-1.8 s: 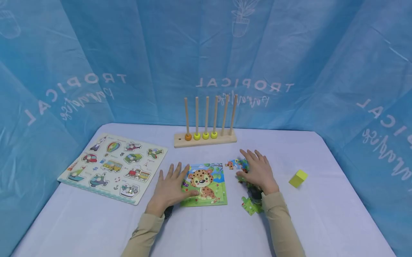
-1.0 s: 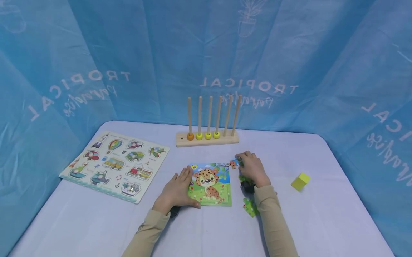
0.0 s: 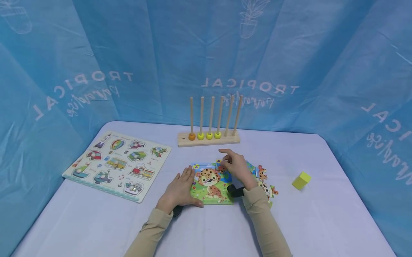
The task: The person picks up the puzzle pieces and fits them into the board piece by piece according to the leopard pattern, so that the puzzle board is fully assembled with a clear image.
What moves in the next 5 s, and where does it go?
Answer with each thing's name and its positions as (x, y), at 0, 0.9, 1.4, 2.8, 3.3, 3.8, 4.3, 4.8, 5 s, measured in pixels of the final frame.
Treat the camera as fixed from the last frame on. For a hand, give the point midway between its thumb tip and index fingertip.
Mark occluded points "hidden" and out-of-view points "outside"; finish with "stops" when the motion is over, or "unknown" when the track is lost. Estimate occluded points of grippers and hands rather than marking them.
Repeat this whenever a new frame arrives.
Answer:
blue and orange corner puzzle piece: (221, 166) (203, 172) (200, 172) stops
blue leafy corner puzzle piece: (250, 168) (250, 168) (250, 168) (248, 167) (247, 166) (231, 165) (223, 169) stops
right hand: (215, 156) (197, 170) (194, 172) (240, 164) (242, 159) (223, 163) (218, 166) stops

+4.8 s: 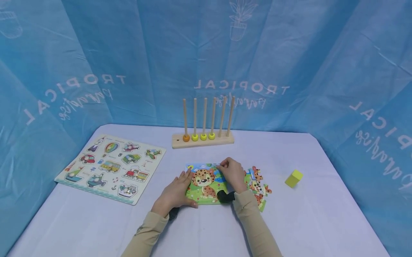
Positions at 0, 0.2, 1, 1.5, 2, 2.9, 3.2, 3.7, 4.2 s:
leopard forehead puzzle piece: (256, 173) (256, 173) (257, 173) (257, 172) (253, 169) (207, 172) (204, 171) stops
right hand: (214, 166) (213, 166) (240, 159) (249, 170) (250, 166) (206, 165) (205, 166) (203, 170) (204, 170)

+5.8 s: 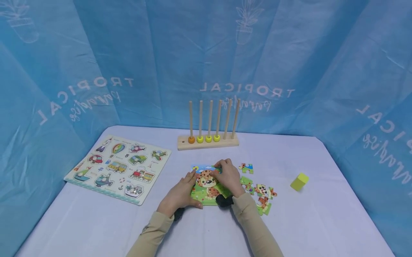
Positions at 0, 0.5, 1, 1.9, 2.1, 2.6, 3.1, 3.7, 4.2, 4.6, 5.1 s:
green and blue edge puzzle piece: (246, 168) (246, 168) (246, 168) (248, 167) (248, 166) (237, 171) (225, 179) (224, 182) stops
right hand: (208, 170) (208, 170) (218, 162) (244, 165) (244, 165) (232, 168) (219, 181) (218, 184) (227, 174) (250, 181) (250, 187)

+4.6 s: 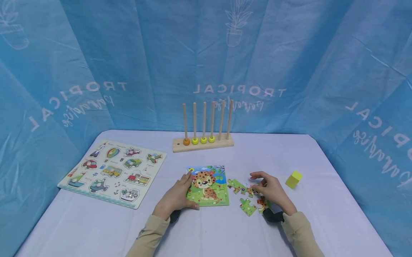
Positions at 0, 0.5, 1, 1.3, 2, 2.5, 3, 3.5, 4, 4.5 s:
leopard cheek puzzle piece: (250, 191) (254, 191) (252, 185) (237, 181) (199, 184) stops
right hand: (246, 180) (246, 187) (245, 181) (230, 177) (191, 186) (191, 185) (191, 185) (196, 180) (226, 178) (231, 182)

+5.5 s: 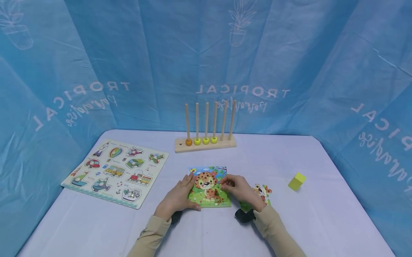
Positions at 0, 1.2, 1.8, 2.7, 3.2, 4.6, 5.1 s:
leopard face puzzle piece: hidden hidden (260, 190) (263, 186) (237, 179) (208, 184) (209, 183)
right hand: (216, 186) (241, 176) (256, 188) (258, 182) (232, 173) (205, 180) (210, 174)

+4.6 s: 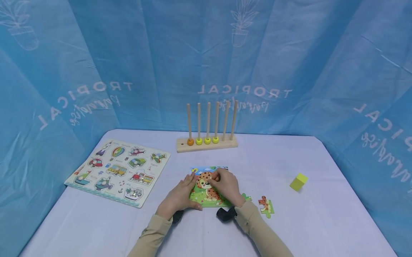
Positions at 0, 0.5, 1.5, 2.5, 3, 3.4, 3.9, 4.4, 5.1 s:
leopard paws puzzle piece: (266, 206) (266, 206) (268, 206) (274, 208) (274, 207) (276, 207) (270, 196) (218, 192) (209, 195)
right hand: (206, 180) (212, 174) (260, 197) (265, 200) (269, 205) (270, 207) (267, 194) (216, 186) (206, 193)

